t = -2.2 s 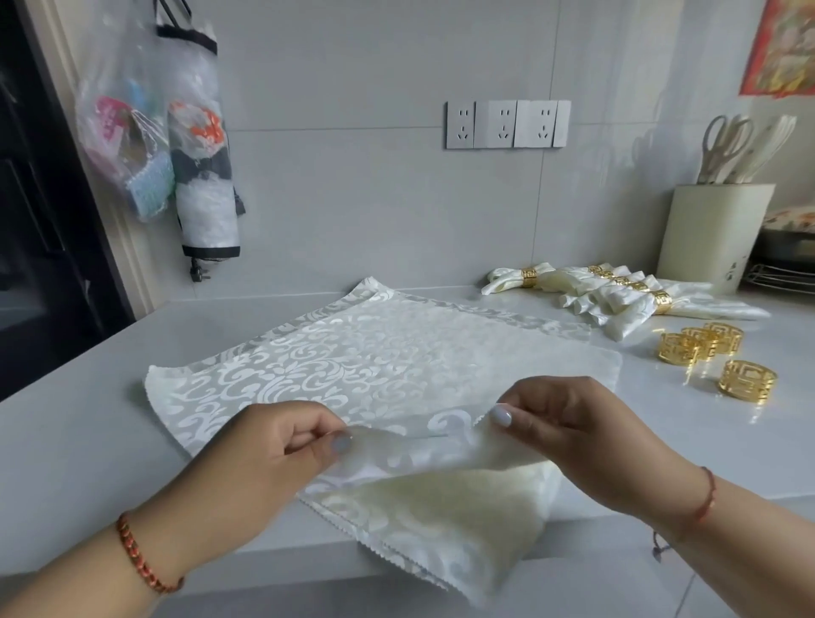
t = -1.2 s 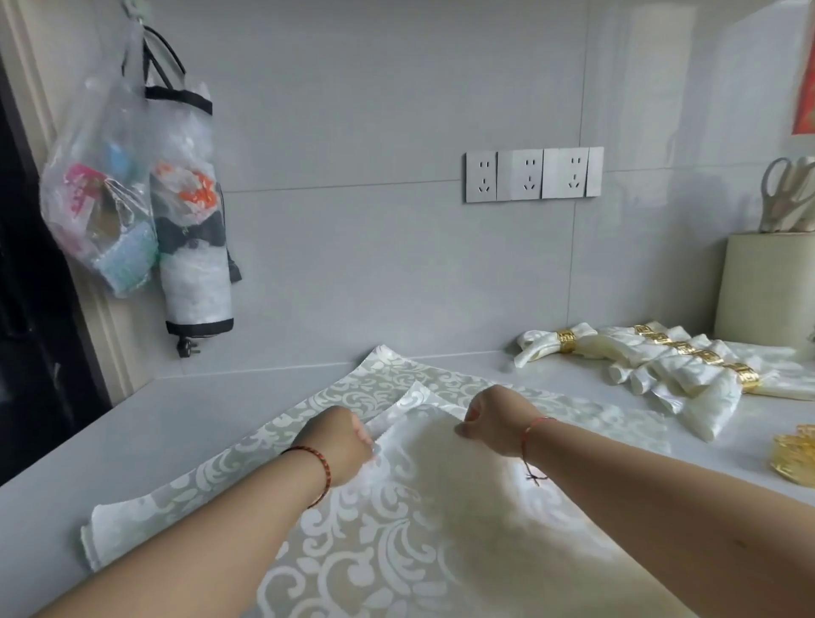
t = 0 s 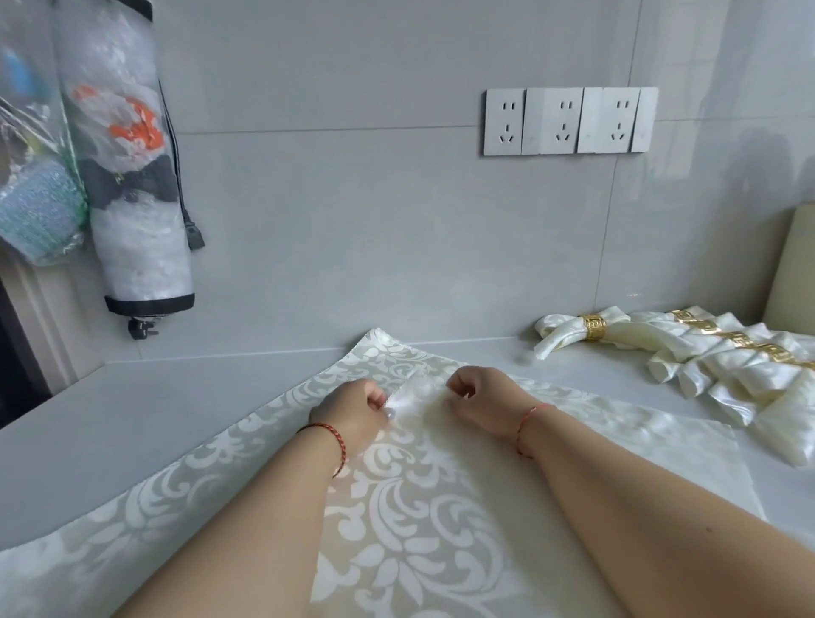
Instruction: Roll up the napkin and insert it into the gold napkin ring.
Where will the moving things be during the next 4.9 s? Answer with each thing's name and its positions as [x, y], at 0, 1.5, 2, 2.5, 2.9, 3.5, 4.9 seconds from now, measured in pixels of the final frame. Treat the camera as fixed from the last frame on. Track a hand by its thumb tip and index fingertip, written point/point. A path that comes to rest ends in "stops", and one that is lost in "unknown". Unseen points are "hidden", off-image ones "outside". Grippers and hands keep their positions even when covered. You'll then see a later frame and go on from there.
white patterned napkin: [420, 510] [431, 541] [437, 535] [434, 537] [434, 544] [435, 544] [437, 581]
left hand: [389, 413]/[386, 413] [390, 437]/[401, 442] [420, 453]/[412, 430] [406, 444]/[409, 434] [407, 460]/[409, 458] [407, 473]/[407, 452] [386, 511]/[380, 485]
right hand: [447, 405]/[449, 404] [461, 424]/[449, 434] [434, 451]/[435, 425] [444, 444]/[447, 428] [471, 440]/[457, 450] [460, 473]/[459, 449] [481, 488]/[472, 463]

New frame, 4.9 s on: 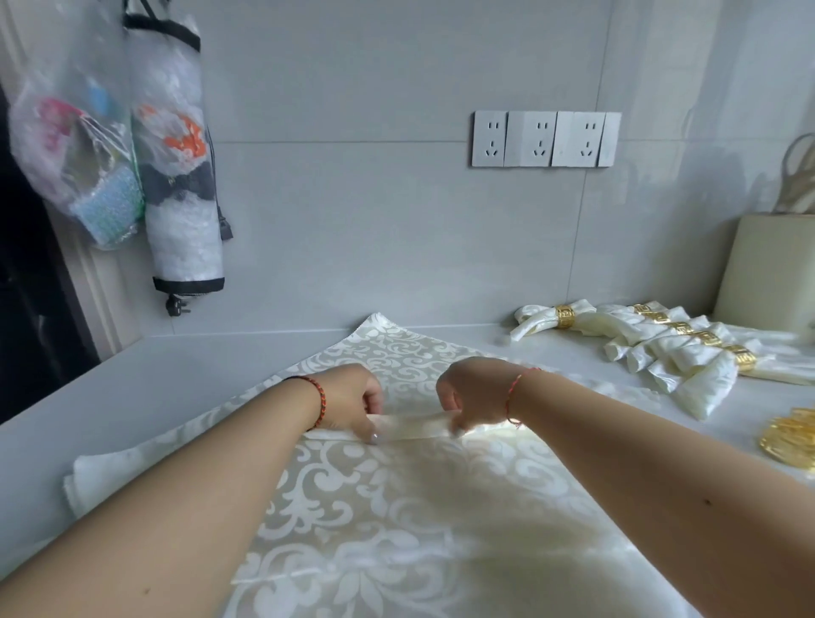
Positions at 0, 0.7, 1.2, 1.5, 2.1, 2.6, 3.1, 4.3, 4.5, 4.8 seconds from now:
white patterned napkin: [418, 491] [420, 496] [426, 507] [427, 510] [431, 512] [435, 511] [439, 534] [424, 548] [415, 552] [421, 612]
left hand: [381, 441]/[378, 422] [375, 447]/[374, 433] [354, 451]/[379, 463] [367, 458]/[361, 482] [357, 476]/[382, 481] [389, 501]/[392, 472] [391, 504]/[363, 522] [406, 554]/[388, 545] [401, 554]/[372, 536] outside/[372, 617]
right hand: [454, 427]/[448, 411] [466, 449]/[464, 425] [496, 440]/[472, 444] [479, 462]/[480, 456] [513, 465]/[487, 473] [485, 488]/[482, 470] [503, 489]/[496, 498] [439, 537]/[454, 507] [433, 544]/[446, 533] [467, 582]/[477, 574]

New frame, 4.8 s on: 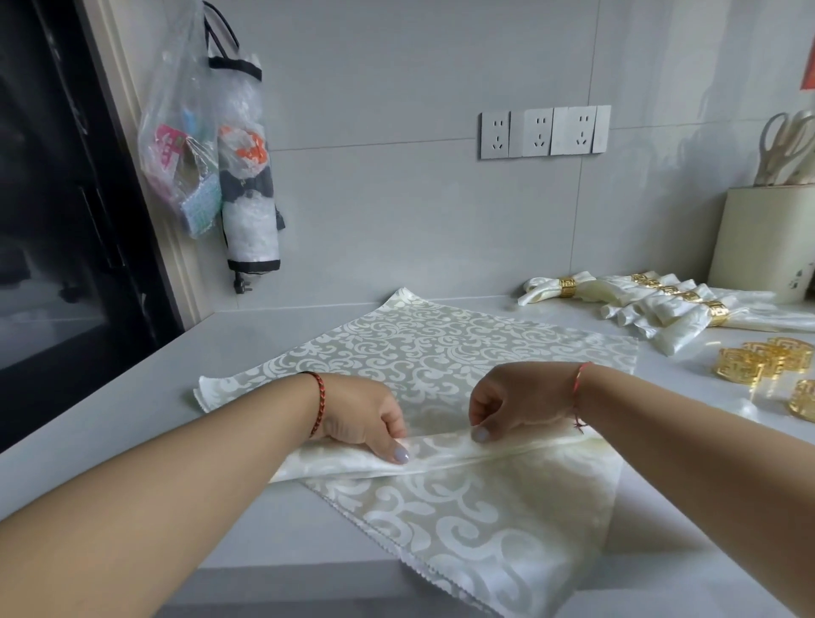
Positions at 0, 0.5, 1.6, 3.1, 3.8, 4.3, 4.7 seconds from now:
white patterned napkin: [439, 452] [393, 455] [452, 440] [523, 460] [550, 459] [551, 456] [569, 458]
left hand: [409, 460]/[407, 456] [350, 447]/[357, 442] [421, 436]/[397, 431] [448, 457]/[480, 460] [479, 513]/[492, 470] [484, 519]/[494, 472] [469, 521]/[485, 481]
right hand: [470, 436]/[477, 432] [476, 434]/[419, 443] [432, 412]/[446, 443] [512, 453]/[532, 456] [576, 437]/[573, 424] [593, 420]/[584, 401] [628, 408]/[581, 437]

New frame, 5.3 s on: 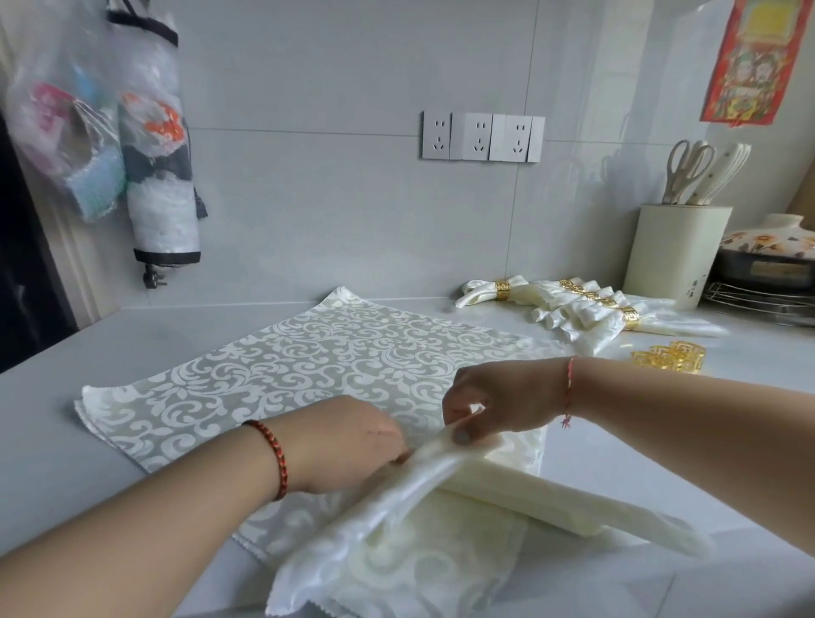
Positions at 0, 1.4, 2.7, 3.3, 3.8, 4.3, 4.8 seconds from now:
white patterned napkin: [439, 465] [434, 468] [449, 443] [445, 434] [352, 365] [332, 344] [353, 373]
gold napkin ring: [711, 397] [711, 397] [711, 397] [596, 353] [510, 320] [498, 349] [471, 366]
left hand: [410, 434]/[396, 466] [418, 468]/[406, 458] [457, 432]/[479, 421] [450, 431]/[478, 411] [350, 372]/[368, 352] [326, 359]/[336, 334] [339, 374]/[356, 352]
right hand: [449, 438]/[452, 438] [444, 443]/[483, 430] [484, 412]/[489, 391] [683, 396]/[700, 383] [502, 343]/[503, 317] [498, 372]/[502, 342] [475, 396]/[471, 356]

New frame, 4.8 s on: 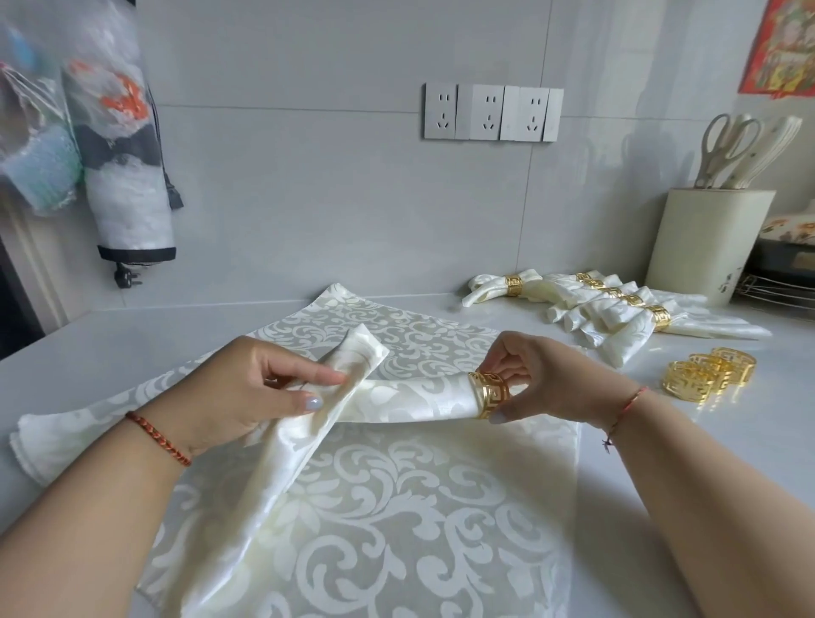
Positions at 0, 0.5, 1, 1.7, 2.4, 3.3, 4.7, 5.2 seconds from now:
white patterned napkin: [344, 400] [350, 412] [353, 430] [356, 443] [369, 438] [362, 449] [354, 416] [356, 415]
gold napkin ring: [489, 392] [474, 398] [417, 418] [413, 411] [401, 415] [388, 416] [370, 411] [375, 411]
left hand: [325, 406]/[345, 378] [332, 414]/[351, 383] [357, 428]/[382, 395] [356, 449]/[396, 408] [368, 441]/[357, 419] [421, 422]/[410, 410] [347, 361]/[353, 385] [330, 373]/[316, 389]
right hand: [491, 423]/[486, 375] [483, 429]/[476, 377] [409, 444]/[426, 404] [419, 425]/[433, 391] [417, 392]/[422, 407] [406, 391]/[417, 403] [430, 378]/[441, 379] [436, 374]/[444, 372]

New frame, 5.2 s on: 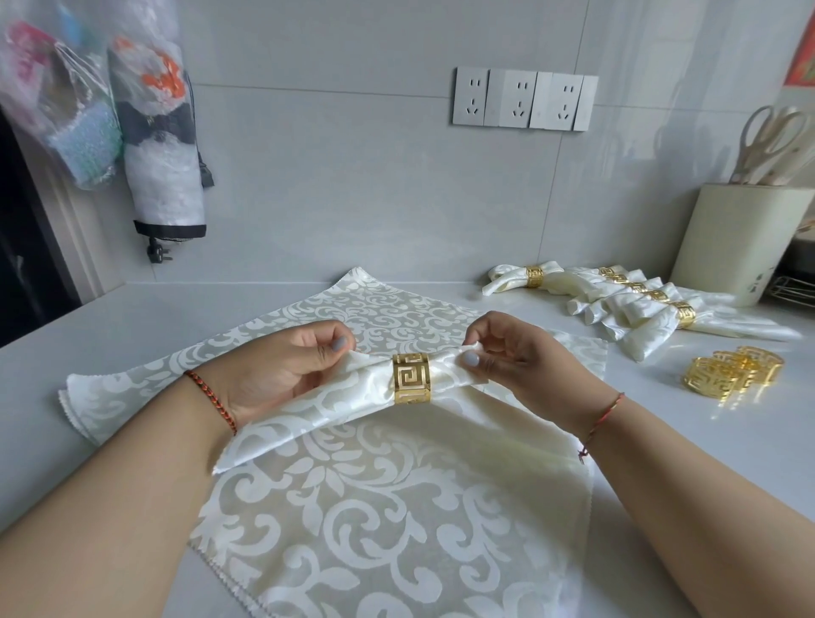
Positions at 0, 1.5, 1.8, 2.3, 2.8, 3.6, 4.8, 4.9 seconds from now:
white patterned napkin: [388, 384] [545, 285] [544, 264] [532, 276] [535, 269] [535, 297] stops
gold napkin ring: [411, 377] [561, 282] [557, 264] [543, 275] [548, 268] [550, 295] stops
white patterned napkin: [388, 423] [388, 423] [388, 423] [388, 423] [388, 423] [388, 423] [376, 461] [373, 447]
left hand: [360, 347]/[344, 363] [504, 292]/[490, 299] [503, 268]/[500, 264] [497, 281]/[500, 273] [504, 272]/[500, 265] [373, 426]/[376, 394] [330, 532]/[316, 561] [315, 496]/[311, 517]
right hand: [459, 355]/[467, 353] [574, 285]/[584, 288] [574, 260]/[582, 252] [565, 273]/[561, 273] [562, 271]/[557, 268] [438, 441]/[443, 429] [489, 463]/[510, 498] [492, 438]/[513, 478]

